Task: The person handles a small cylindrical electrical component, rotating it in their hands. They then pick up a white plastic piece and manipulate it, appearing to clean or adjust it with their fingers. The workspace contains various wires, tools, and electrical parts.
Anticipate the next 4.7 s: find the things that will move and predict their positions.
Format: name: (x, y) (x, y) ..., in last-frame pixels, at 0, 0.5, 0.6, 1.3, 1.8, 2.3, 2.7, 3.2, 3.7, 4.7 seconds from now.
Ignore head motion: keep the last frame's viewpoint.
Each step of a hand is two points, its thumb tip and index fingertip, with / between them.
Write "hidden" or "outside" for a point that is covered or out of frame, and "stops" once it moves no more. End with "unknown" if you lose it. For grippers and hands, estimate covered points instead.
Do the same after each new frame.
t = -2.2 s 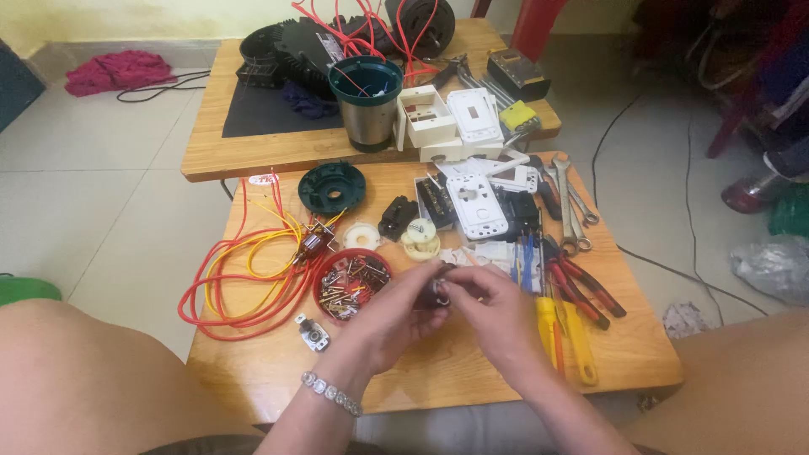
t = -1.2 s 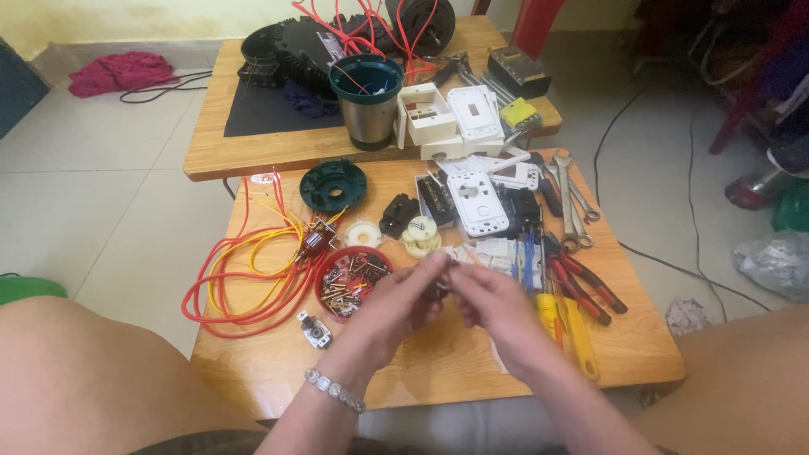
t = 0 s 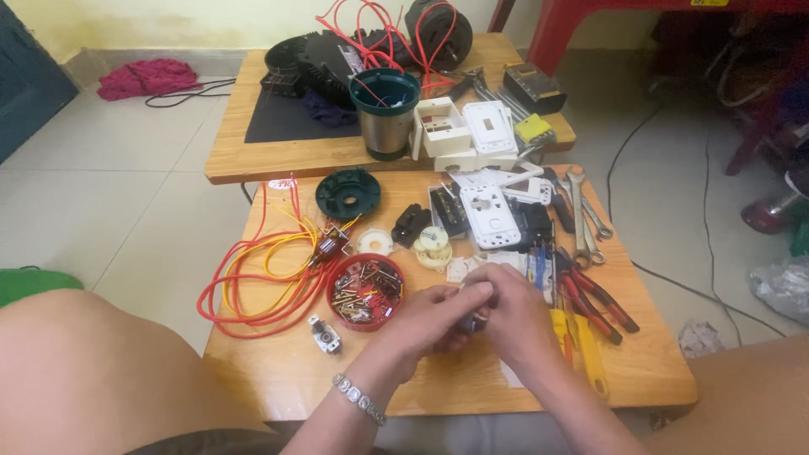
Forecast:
gray cylindrical motor stator: (470, 317) (449, 303) (445, 303) (453, 309) (449, 294) (457, 302) (464, 303) (464, 292) (465, 298) (467, 300)
left hand: (490, 286)/(478, 312) (461, 273)/(451, 291) (456, 265)/(453, 292) (469, 273)/(460, 298) (452, 259)/(452, 287) (461, 258)/(469, 293) (466, 261)/(475, 294) (488, 315)/(457, 273) (487, 325)/(465, 272) (488, 324)/(467, 272)
right hand: (477, 303)/(468, 296) (459, 298)/(453, 269) (459, 293)/(468, 271) (464, 292)/(461, 275) (473, 289)/(478, 267) (469, 288)/(468, 272) (475, 285)/(469, 271) (482, 273)/(485, 257) (476, 282)/(470, 264) (474, 281)/(468, 268)

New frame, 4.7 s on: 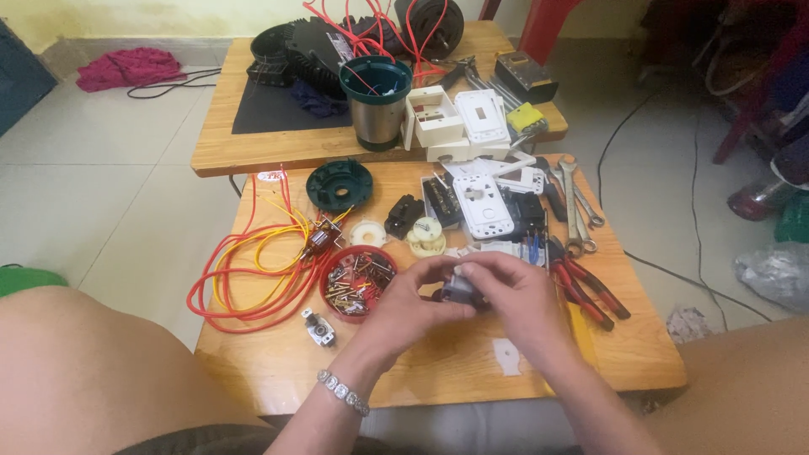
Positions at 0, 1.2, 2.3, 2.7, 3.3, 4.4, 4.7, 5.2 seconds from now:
gray cylindrical motor stator: (460, 289) (447, 283) (438, 264) (446, 266) (445, 274) (446, 288) stops
left hand: (481, 313)/(459, 262) (477, 306)/(459, 262) (414, 240)/(432, 254) (426, 243)/(439, 263) (443, 255)/(443, 261) (444, 256)/(449, 264) (451, 257)/(456, 267) (437, 252)/(454, 274)
right hand: (467, 271)/(460, 258) (457, 275)/(453, 258) (476, 262)/(480, 243) (467, 269)/(468, 253) (455, 272)/(456, 260) (460, 276)/(455, 265) (468, 278)/(462, 269) (468, 280)/(462, 278)

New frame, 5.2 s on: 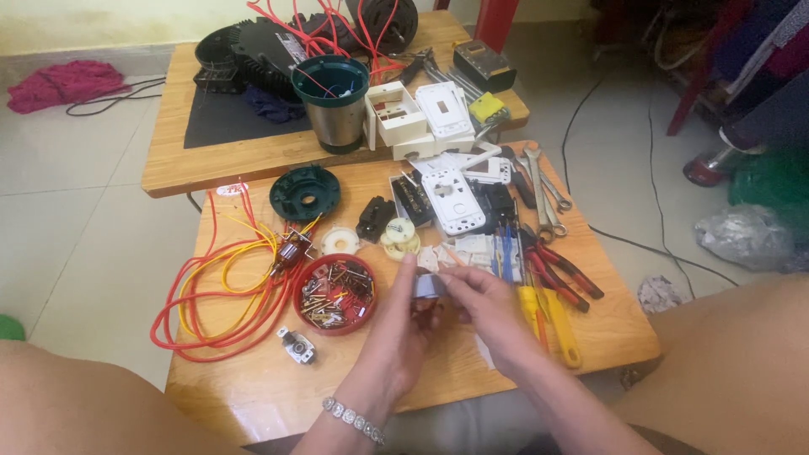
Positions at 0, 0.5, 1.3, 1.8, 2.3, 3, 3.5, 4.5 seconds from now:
gray cylindrical motor stator: (426, 289) (414, 290) (409, 289) (412, 296) (411, 286) (412, 302) (415, 294) (425, 289)
small white crumpled wipe: (429, 272) (430, 272) (425, 285) (414, 279) (430, 277) (421, 284) (430, 280) (431, 280)
left hand: (409, 256)/(428, 276) (375, 262)/(413, 275) (387, 262)/(408, 276) (392, 260)/(412, 276) (385, 256)/(417, 273) (408, 264)/(414, 274) (401, 260)/(419, 269) (410, 261)/(437, 271)
right hand: (444, 279)/(437, 278) (436, 280)/(435, 280) (427, 288)/(423, 281) (423, 286)/(418, 282) (433, 280)/(427, 272) (425, 286)/(423, 279) (435, 276)/(430, 274) (435, 276)/(432, 273)

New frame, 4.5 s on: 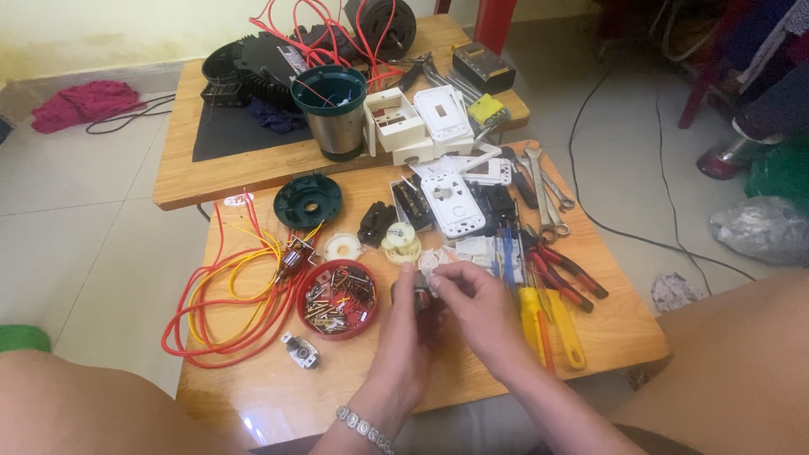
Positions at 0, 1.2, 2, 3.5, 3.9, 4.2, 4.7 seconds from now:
gray cylindrical motor stator: (423, 293) (416, 287) (401, 283) (398, 283) (407, 287) (412, 297) (404, 284)
small white crumpled wipe: (431, 284) (435, 267) (426, 272) (424, 279) (428, 271) (421, 275) (426, 269)
left hand: (408, 266)/(436, 276) (394, 265)/(417, 272) (371, 261)/(403, 268) (368, 260)/(402, 274) (378, 269)/(421, 275) (389, 262)/(423, 284) (374, 261)/(422, 274)

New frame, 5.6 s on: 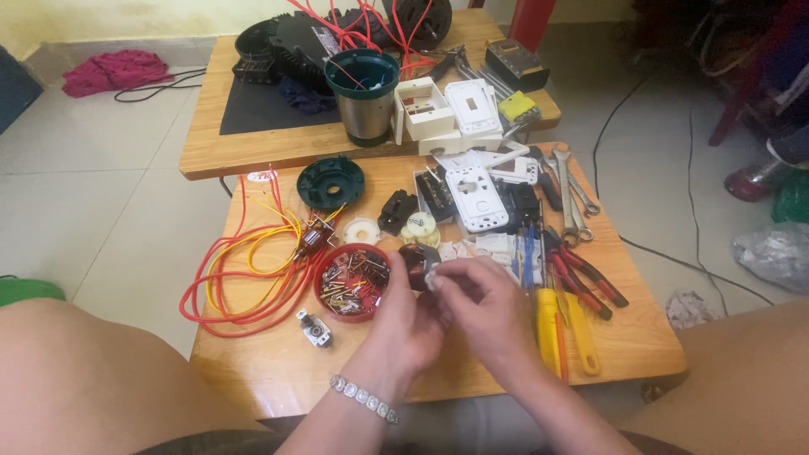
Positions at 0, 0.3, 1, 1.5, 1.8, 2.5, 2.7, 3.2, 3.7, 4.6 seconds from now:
gray cylindrical motor stator: (420, 265) (441, 275) (441, 282) (412, 271) (421, 271) (432, 275) (431, 276) (418, 274) (424, 276) (427, 277)
small white crumpled wipe: (432, 279) (456, 256) (460, 253) (465, 252) (436, 268) hidden hidden hidden hidden hidden
left hand: (391, 251)/(430, 264) (417, 255)/(451, 269) (428, 246)/(448, 265) (375, 249)/(440, 259) (387, 248)/(442, 271) (405, 239)/(439, 268) (403, 240)/(434, 277) (388, 244)/(431, 272) (398, 249)/(435, 270) (399, 246)/(435, 274)
right hand: (437, 281)/(435, 275) (460, 258)/(457, 252) (466, 258)/(461, 255) (471, 254)/(468, 249) (445, 271)/(442, 269) (436, 291)/(442, 321) (437, 292)/(446, 319) (430, 289)/(416, 292) (438, 292)/(440, 306) (443, 295)/(454, 307)

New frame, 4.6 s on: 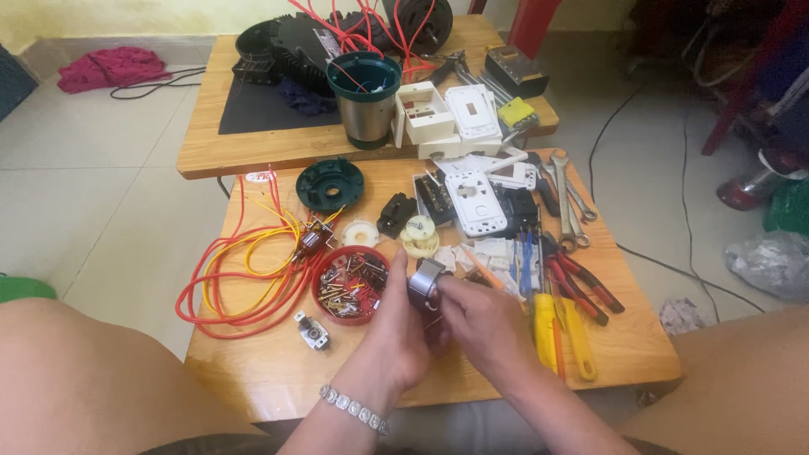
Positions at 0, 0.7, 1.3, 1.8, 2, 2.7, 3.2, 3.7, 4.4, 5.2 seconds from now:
gray cylindrical motor stator: (427, 281) (419, 279) (436, 281) (443, 287) (426, 283) (422, 285) (420, 281) (426, 271) (348, 248) hidden
small white crumpled wipe: hidden (429, 283) (438, 275) (445, 269) hidden hidden hidden (450, 272) (466, 258) (426, 269)
left hand: (399, 249)/(435, 278) (406, 248)/(421, 265) (424, 250)/(435, 267) (430, 254)/(449, 264) (414, 249)/(437, 273) (416, 252)/(443, 272) (405, 252)/(441, 268) (407, 249)/(434, 276) (345, 215)/(346, 237) (309, 330)/(287, 288)
right hand: (442, 299)/(454, 311) (437, 283)/(431, 276) (448, 272)/(445, 267) (452, 272)/(448, 263) (434, 285)/(431, 281) (422, 298)/(422, 290) (430, 288)/(430, 278) (460, 272)/(457, 265) (473, 257)/(473, 252) (426, 269)/(429, 265)

